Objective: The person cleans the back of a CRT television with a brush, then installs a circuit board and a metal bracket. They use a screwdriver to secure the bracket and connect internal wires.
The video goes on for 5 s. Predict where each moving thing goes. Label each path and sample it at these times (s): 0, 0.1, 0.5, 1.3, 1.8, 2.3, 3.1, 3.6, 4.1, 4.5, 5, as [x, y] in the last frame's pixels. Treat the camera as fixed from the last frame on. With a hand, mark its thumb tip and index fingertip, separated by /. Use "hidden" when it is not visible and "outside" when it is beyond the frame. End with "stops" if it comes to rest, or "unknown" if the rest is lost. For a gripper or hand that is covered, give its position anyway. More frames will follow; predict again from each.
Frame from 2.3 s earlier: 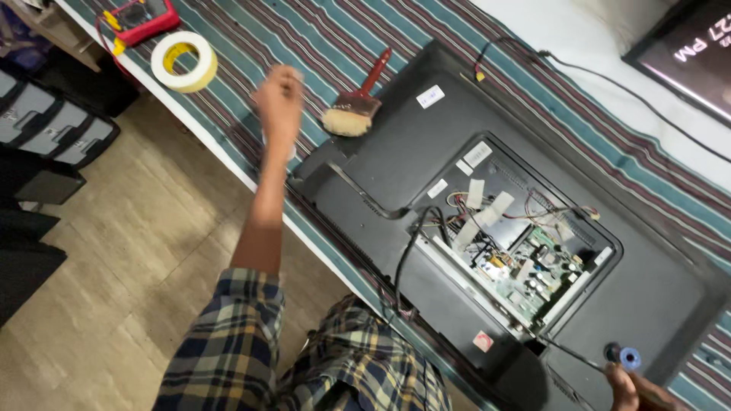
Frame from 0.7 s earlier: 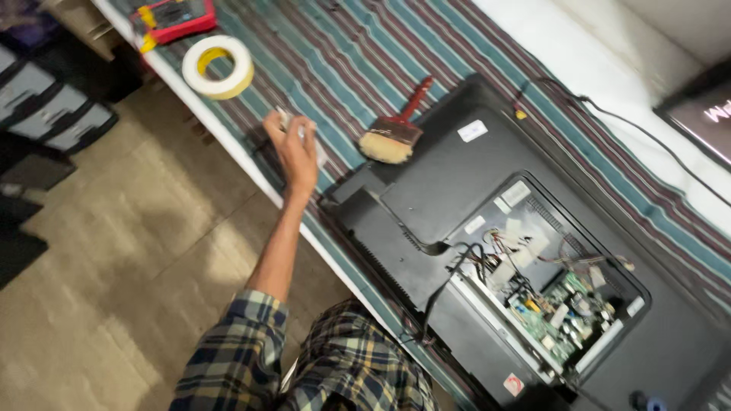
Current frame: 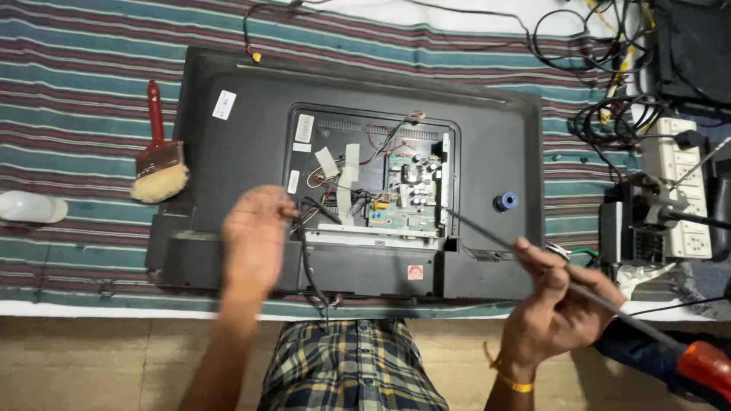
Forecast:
long red-handled screwdriver: [634, 322] [622, 325] [621, 312] [634, 236] [563, 138] [548, 123] [509, 108] [508, 114] [507, 101] [509, 109] [576, 166]
left hand: [272, 202]/[273, 202] [342, 206]/[349, 206] [389, 204]/[399, 213] [415, 167]/[412, 174] [421, 159]/[418, 153] [425, 158]/[423, 153] [423, 160]/[422, 154] [422, 159]/[422, 152] [423, 158]/[424, 150] [427, 154]/[423, 147] [337, 169]/[335, 163]
right hand: [559, 264]/[566, 266] [553, 273]/[559, 275] [535, 266]/[546, 267] [518, 207]/[531, 207] [484, 152]/[496, 148] [476, 145]/[485, 143] [461, 131]/[465, 122] [463, 134]/[467, 120] [461, 129]/[466, 122] [466, 128]/[467, 121] [563, 197]/[564, 198]

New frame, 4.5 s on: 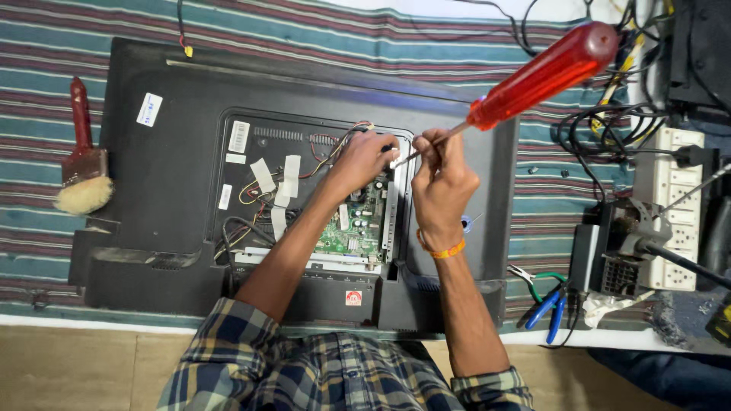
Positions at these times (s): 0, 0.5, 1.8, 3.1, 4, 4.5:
long red-handled screwdriver: [464, 127] [568, 173] [523, 194] stops
red and yellow wire harness with white connector: [338, 145] [338, 145] [343, 165] [340, 166] [348, 157] [339, 167]
left hand: [401, 152]/[398, 144] [289, 174]/[288, 166] [255, 237]/[254, 229] [256, 240]/[257, 233] [348, 153]/[357, 146] [348, 124]/[345, 120]
right hand: [429, 137]/[429, 129] [552, 205]/[553, 205] [402, 156]/[395, 150] [402, 162]/[400, 159] [381, 131]/[383, 126] [371, 135]/[370, 125]

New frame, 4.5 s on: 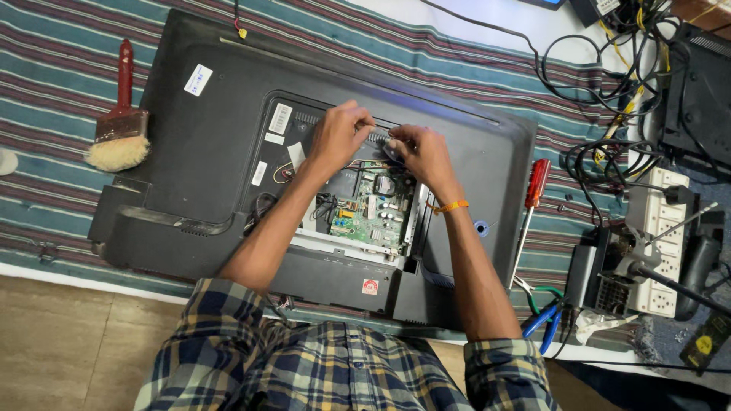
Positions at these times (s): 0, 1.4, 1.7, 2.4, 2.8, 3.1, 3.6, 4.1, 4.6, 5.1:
red and yellow wire harness with white connector: [371, 163] [375, 154] [375, 152] [353, 164] stops
black power cord: [258, 205] [258, 205] [258, 205] [258, 205] [248, 221] [255, 214] [262, 217] [271, 215] [275, 214] [281, 214]
left hand: [374, 128]/[371, 124] [382, 152]/[373, 151] [383, 150]/[374, 150] [348, 198]/[333, 194] [336, 207]/[333, 201] [327, 193]/[328, 190] [340, 215]/[339, 205] [344, 215]/[342, 211] stops
right hand: [392, 142]/[392, 133] [393, 159]/[392, 154] [394, 161]/[395, 157] [376, 170]/[380, 165] [349, 207]/[348, 200] [358, 201]/[357, 197] [363, 216]/[361, 219] [363, 220]/[368, 218] [369, 225]/[373, 221] [369, 225]/[371, 219]

